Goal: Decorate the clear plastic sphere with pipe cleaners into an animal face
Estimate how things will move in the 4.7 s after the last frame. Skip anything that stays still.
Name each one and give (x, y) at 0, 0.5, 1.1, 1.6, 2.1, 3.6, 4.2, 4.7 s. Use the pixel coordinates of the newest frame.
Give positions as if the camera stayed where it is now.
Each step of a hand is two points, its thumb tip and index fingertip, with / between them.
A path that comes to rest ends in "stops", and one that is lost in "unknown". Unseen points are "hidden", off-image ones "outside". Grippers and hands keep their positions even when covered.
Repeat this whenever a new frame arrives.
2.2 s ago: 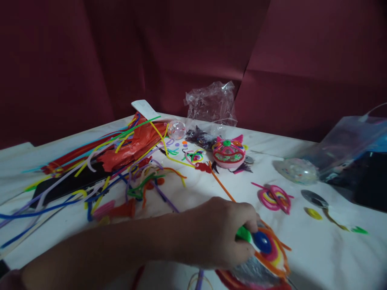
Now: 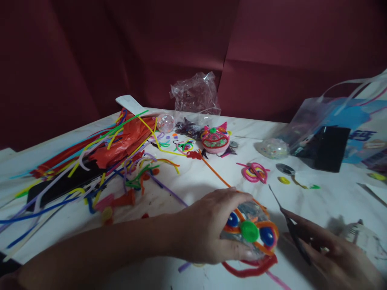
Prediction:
sphere decorated with a blue-eyed pipe cleaner face: (249, 235) (251, 232) (250, 224) (246, 221) (245, 220) (240, 210) (247, 210) (245, 212)
left hand: (257, 265)/(257, 202) outside/(253, 193) (252, 257)/(246, 188) (241, 237)/(246, 188) (251, 253)/(247, 193) (251, 200)/(240, 173) (248, 212)/(247, 213) (243, 209)/(244, 213)
right hand: (293, 231)/(282, 215) (293, 227)/(285, 212) (292, 235)/(292, 225) (276, 238)/(265, 238) (274, 235)/(267, 238) (261, 213)/(252, 192) (256, 215)/(249, 192) (255, 219)/(247, 192)

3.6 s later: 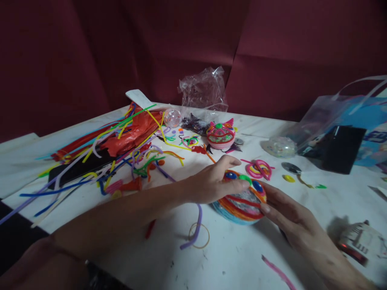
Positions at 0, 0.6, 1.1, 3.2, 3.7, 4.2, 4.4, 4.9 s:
sphere decorated with a blue-eyed pipe cleaner face: (240, 198) (247, 198) (245, 200) (231, 192) stops
white hot glue gun: (361, 242) (361, 242) (361, 242) hidden (347, 238) stops
left hand: (251, 187)/(242, 165) (247, 199)/(246, 200) (243, 195)/(244, 200) (228, 188)/(235, 174) (227, 186)/(234, 172) (229, 186)/(233, 172) (230, 186)/(234, 174) (237, 188)/(235, 173)
right hand: (260, 202)/(253, 183) (255, 204)/(250, 184) (254, 207)/(249, 184) unknown

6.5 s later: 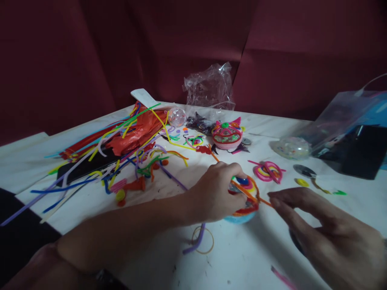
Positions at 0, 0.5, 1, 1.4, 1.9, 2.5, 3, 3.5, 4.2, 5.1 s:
left hand: (243, 196)/(246, 185) (244, 196)/(246, 184) (247, 199)/(248, 186) (245, 187)/(250, 184) (246, 191)/(250, 182) (241, 195)/(243, 162) (248, 194)/(240, 163) (243, 190)/(237, 163) (245, 189)/(238, 162) (234, 171)/(236, 157)
right hand: (277, 201)/(272, 203) (256, 201)/(252, 182) (253, 190)/(246, 180) (250, 197)/(247, 178) (255, 195)/(248, 176) (260, 196)/(254, 172) (257, 193)/(251, 168) (259, 193)/(251, 164) (256, 189)/(252, 162) (258, 191)/(254, 166)

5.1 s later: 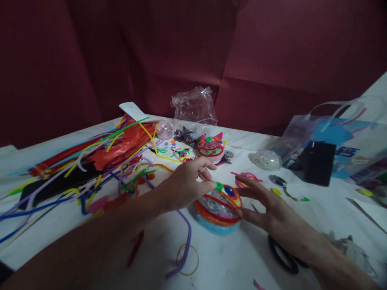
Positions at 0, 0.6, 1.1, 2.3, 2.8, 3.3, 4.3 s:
left hand: (215, 185)/(217, 172) (205, 196)/(206, 198) (199, 194)/(198, 199) (200, 199)/(208, 196) (197, 178)/(205, 185) (228, 210)/(221, 171) (218, 201)/(227, 176)

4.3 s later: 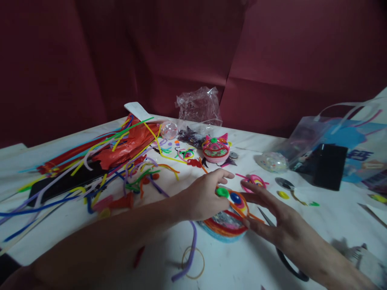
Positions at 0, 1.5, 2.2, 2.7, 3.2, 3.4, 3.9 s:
left hand: (226, 204)/(235, 178) (241, 219)/(238, 183) (232, 211)/(240, 185) (234, 213)/(239, 186) (236, 213)/(238, 188) (233, 204)/(238, 182) (229, 212)/(230, 215)
right hand: (246, 210)/(241, 184) (244, 212)/(239, 184) (243, 212)/(240, 186) (239, 212)/(239, 182) (238, 211)/(235, 180) (241, 211)/(238, 182) (243, 211)/(241, 183)

